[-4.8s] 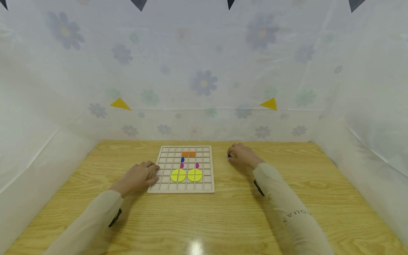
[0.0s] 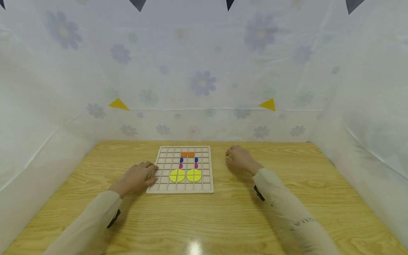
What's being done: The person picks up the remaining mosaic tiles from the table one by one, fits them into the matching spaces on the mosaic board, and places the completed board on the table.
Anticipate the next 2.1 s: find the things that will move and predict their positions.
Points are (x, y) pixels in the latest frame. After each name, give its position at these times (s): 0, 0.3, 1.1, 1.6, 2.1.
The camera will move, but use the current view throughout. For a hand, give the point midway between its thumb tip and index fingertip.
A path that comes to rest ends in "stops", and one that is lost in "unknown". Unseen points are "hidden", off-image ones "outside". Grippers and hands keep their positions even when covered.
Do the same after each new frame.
right hand: (228, 159) (238, 159) (251, 160) stops

